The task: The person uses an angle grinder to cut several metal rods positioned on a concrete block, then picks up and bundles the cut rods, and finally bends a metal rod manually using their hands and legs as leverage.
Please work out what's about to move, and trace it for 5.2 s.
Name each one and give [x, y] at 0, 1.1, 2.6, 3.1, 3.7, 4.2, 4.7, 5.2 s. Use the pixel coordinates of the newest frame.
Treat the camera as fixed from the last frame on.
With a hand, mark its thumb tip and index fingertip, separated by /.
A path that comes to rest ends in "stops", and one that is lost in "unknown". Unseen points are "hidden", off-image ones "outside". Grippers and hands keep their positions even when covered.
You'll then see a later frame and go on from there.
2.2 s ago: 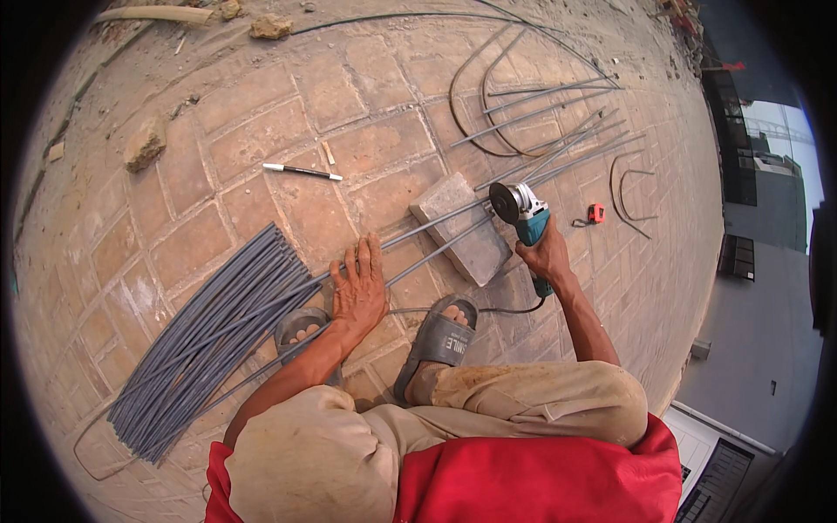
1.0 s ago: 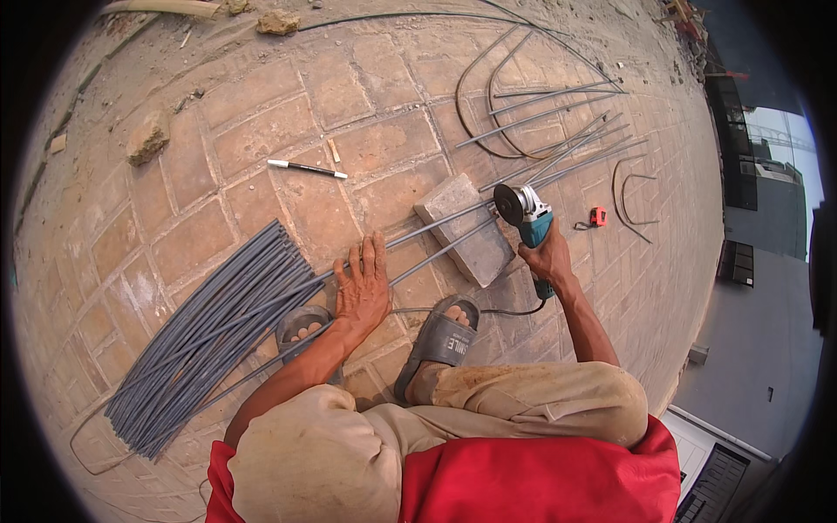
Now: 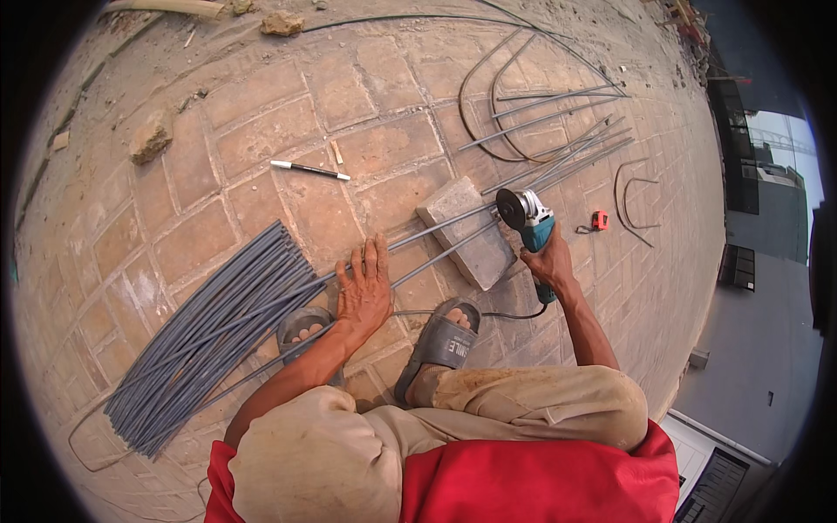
teal angle grinder: [535, 231] [536, 230] [578, 289] [573, 301] [528, 315] [525, 322] [516, 311] [511, 325]
long hairpin-bent steel rod: [264, 307] [263, 306] [278, 291] [143, 381] stops
left hand: [383, 288]/[377, 239] [385, 288]/[377, 239] [404, 295]/[399, 235] [489, 354]/[483, 326] [499, 347]/[487, 336] [441, 336]/[434, 305] [434, 319]/[428, 294] [426, 329]/[420, 302]
right hand: [526, 250]/[548, 225] [526, 248]/[548, 222] [551, 289]/[562, 275] [539, 290]/[540, 288] [540, 289]/[530, 288] [541, 295]/[528, 292] [528, 287]/[514, 280] [533, 305]/[516, 295]

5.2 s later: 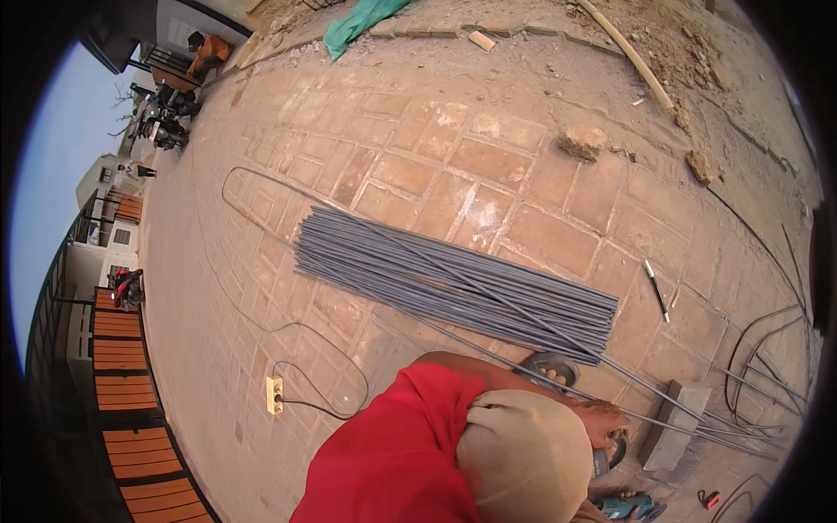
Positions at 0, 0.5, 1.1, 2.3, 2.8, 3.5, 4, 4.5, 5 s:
teal angle grinder: [628, 506] [631, 512] [629, 509] [649, 518] stops
long hairpin-bent steel rod: [429, 255] [429, 255] [429, 255] [442, 272] [405, 285] [453, 239] [456, 53] [428, 123] [428, 123]
left hand: [612, 454]/[624, 436] [592, 438]/[613, 427] [610, 396]/[627, 388] [505, 334]/[506, 317] [395, 305]/[424, 311] [468, 273]/[505, 262] [338, 60]/[368, 85] [483, 246]/[480, 229] [604, 278]/[608, 254]
right hand: [645, 510]/[646, 493] [628, 505]/[621, 504] [618, 503]/[619, 510] [615, 398]/[621, 359] [633, 412]/[637, 400] [711, 425]/[719, 424] [614, 130]/[625, 66] [652, 336]/[668, 277] [655, 435]/[668, 414]

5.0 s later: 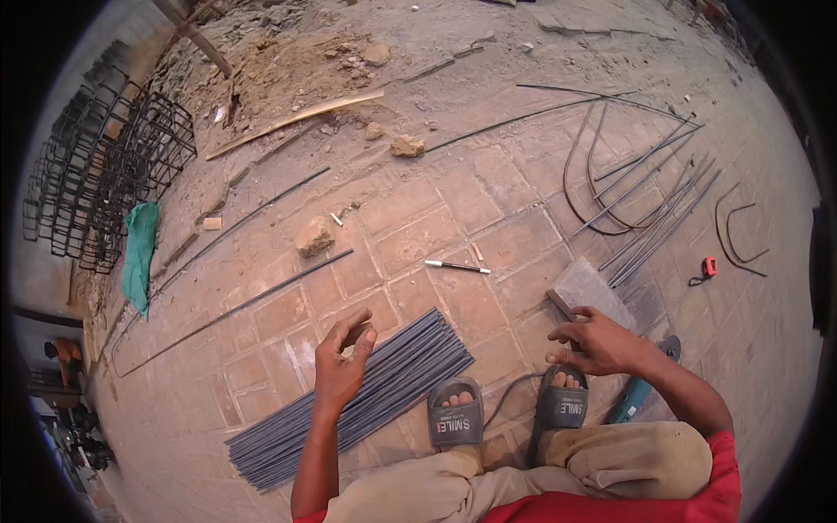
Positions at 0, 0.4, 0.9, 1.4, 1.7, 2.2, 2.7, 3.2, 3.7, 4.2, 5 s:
bunch of cut steel rods: [664, 222] [664, 222] [664, 222] [659, 226] [666, 228] [666, 227] [669, 219] [676, 227] [639, 232] [637, 233] [673, 220]
left hand: [368, 333]/[360, 313] [409, 316]/[406, 284] [450, 268]/[451, 241] [603, 188]/[589, 162] [611, 195]/[604, 162] [608, 183]/[601, 177] [607, 201]/[600, 202] [573, 228]/[571, 231] [620, 269]/[593, 271] [601, 274]/[588, 272] [567, 283]/[549, 265]
right hand: [547, 361]/[543, 334] [543, 349]/[542, 303] [642, 231]/[654, 235] [633, 238]/[657, 245] [641, 244]/[651, 250] [647, 229]/[642, 240] [640, 220]/[640, 228] [662, 222]/[657, 226] [605, 252]/[597, 265] [644, 211]/[629, 213] [688, 164]/[675, 185]

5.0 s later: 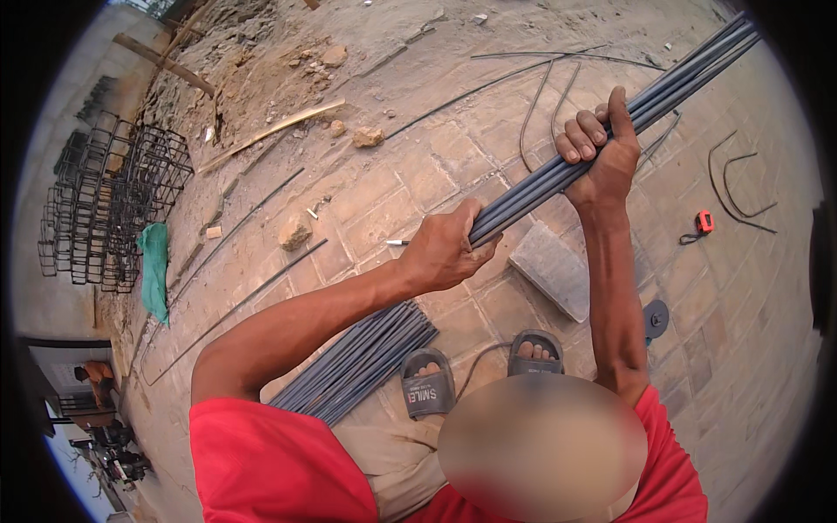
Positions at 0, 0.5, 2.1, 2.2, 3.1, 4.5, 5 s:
bunch of cut steel rods: [582, 154] [483, 78] [247, 303] [261, 308] [354, 321] [326, 371] [337, 367]
left hand: [498, 242]/[478, 224] [518, 115]/[494, 146] [379, 278]/[397, 292] [382, 276]/[401, 290] [370, 326]/[390, 311] [282, 374]/[260, 379] [306, 359]/[295, 355]
right hand: [620, 94]/[605, 120] outside [305, 341]/[318, 317] [313, 339]/[323, 315] [388, 331]/[396, 321] [358, 377]/[334, 350] [357, 371]/[333, 341]

